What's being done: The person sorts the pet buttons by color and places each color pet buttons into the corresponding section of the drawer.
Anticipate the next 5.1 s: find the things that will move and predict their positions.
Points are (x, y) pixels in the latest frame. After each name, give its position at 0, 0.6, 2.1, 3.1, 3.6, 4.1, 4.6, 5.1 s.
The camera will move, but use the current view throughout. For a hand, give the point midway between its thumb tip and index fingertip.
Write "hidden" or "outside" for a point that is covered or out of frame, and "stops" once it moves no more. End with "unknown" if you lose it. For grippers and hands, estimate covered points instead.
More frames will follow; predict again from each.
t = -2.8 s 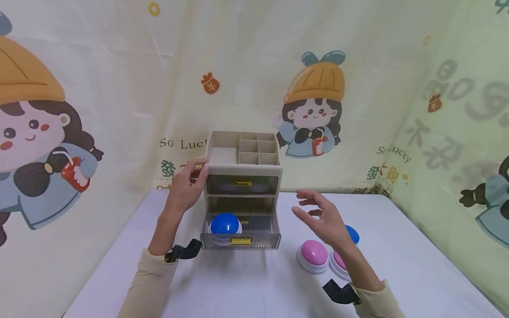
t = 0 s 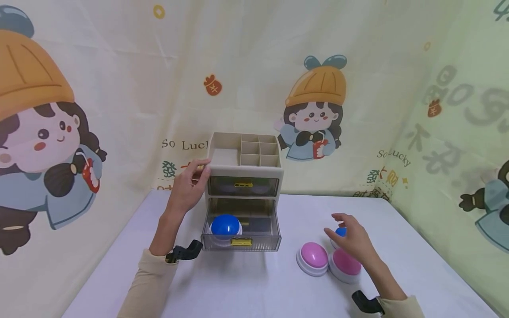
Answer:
blue pet button: (341, 233) (341, 233) (341, 233) (347, 238) (350, 232) (343, 233) (335, 232) (323, 229)
right hand: (331, 226) (339, 229) (347, 234) (349, 236) (353, 230) (345, 229) (337, 227) (327, 223)

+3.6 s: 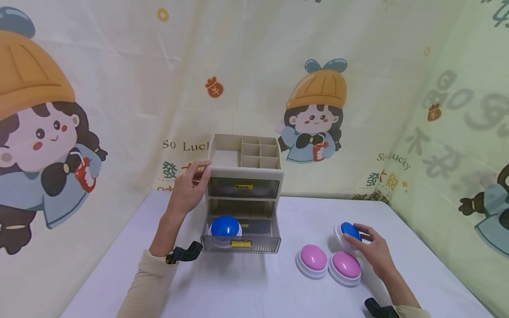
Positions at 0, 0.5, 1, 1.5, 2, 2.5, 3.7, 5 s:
blue pet button: (348, 234) (341, 234) (333, 232) (323, 229) (313, 230) (307, 227) (286, 220) (257, 217)
right hand: (352, 232) (344, 231) (337, 229) (326, 225) (315, 227) (309, 225) (285, 217) (255, 215)

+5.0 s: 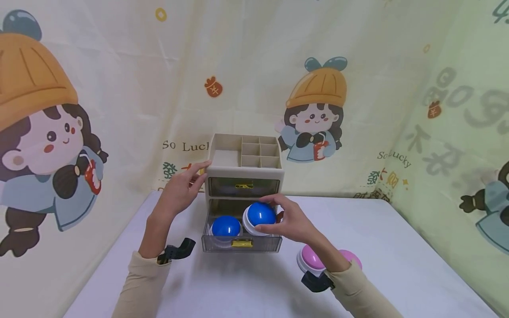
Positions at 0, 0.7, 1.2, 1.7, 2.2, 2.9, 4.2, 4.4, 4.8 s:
blue pet button: (259, 217) (259, 221) (259, 230) (259, 230) (259, 230) (259, 230) (258, 220) (258, 216) (258, 206)
translucent drawer with yellow handle: (242, 238) (242, 238) (242, 238) (242, 238) (242, 238) (242, 238) (242, 231) (243, 225) (242, 212)
right hand: (257, 216) (257, 218) (268, 211) (270, 224) (270, 240) (245, 265) (242, 238) (242, 232) (242, 218)

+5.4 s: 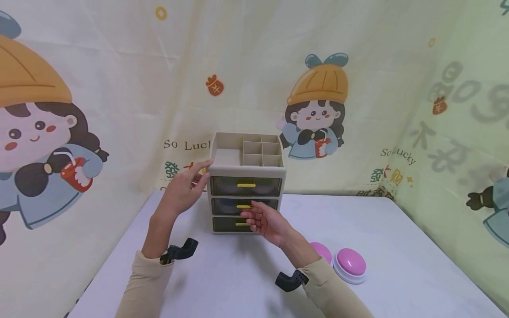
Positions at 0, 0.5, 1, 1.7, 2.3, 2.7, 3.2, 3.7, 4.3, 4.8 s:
translucent drawer with yellow handle: (242, 224) (242, 224) (242, 224) (242, 223) (243, 223) (243, 227) (243, 239) (244, 249) stops
right hand: (246, 209) (246, 227) (244, 232) (245, 230) (244, 228) (245, 233) (245, 249) (245, 263) (245, 273) (250, 275)

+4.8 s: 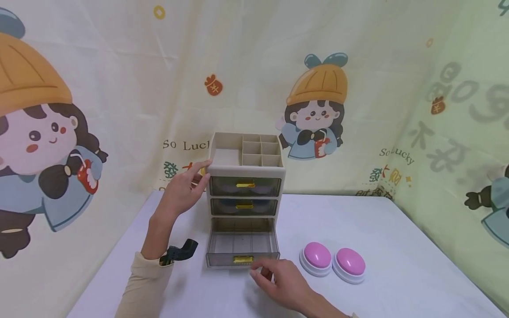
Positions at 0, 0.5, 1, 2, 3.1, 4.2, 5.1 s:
pink pet button: (317, 258) (317, 258) (317, 258) (317, 258) (315, 257) (314, 253) (303, 258)
right hand: (250, 277) (271, 272) (287, 269) (308, 259) (315, 252) (317, 247) (305, 252)

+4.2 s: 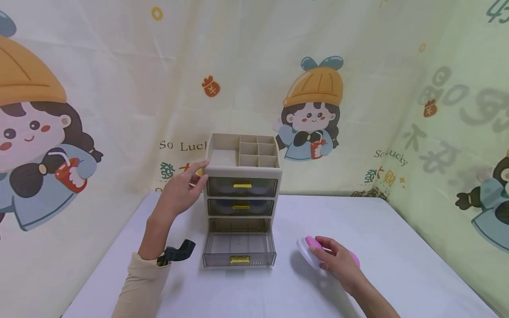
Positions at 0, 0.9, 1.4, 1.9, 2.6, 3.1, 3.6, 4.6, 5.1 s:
pink pet button: (311, 253) (300, 257) (287, 258) (271, 250) (257, 243) (248, 239) (237, 236) (226, 236) (223, 241)
right hand: (313, 247) (301, 253) (288, 253) (272, 246) (258, 236) (248, 234) (235, 231) (222, 233) (220, 237)

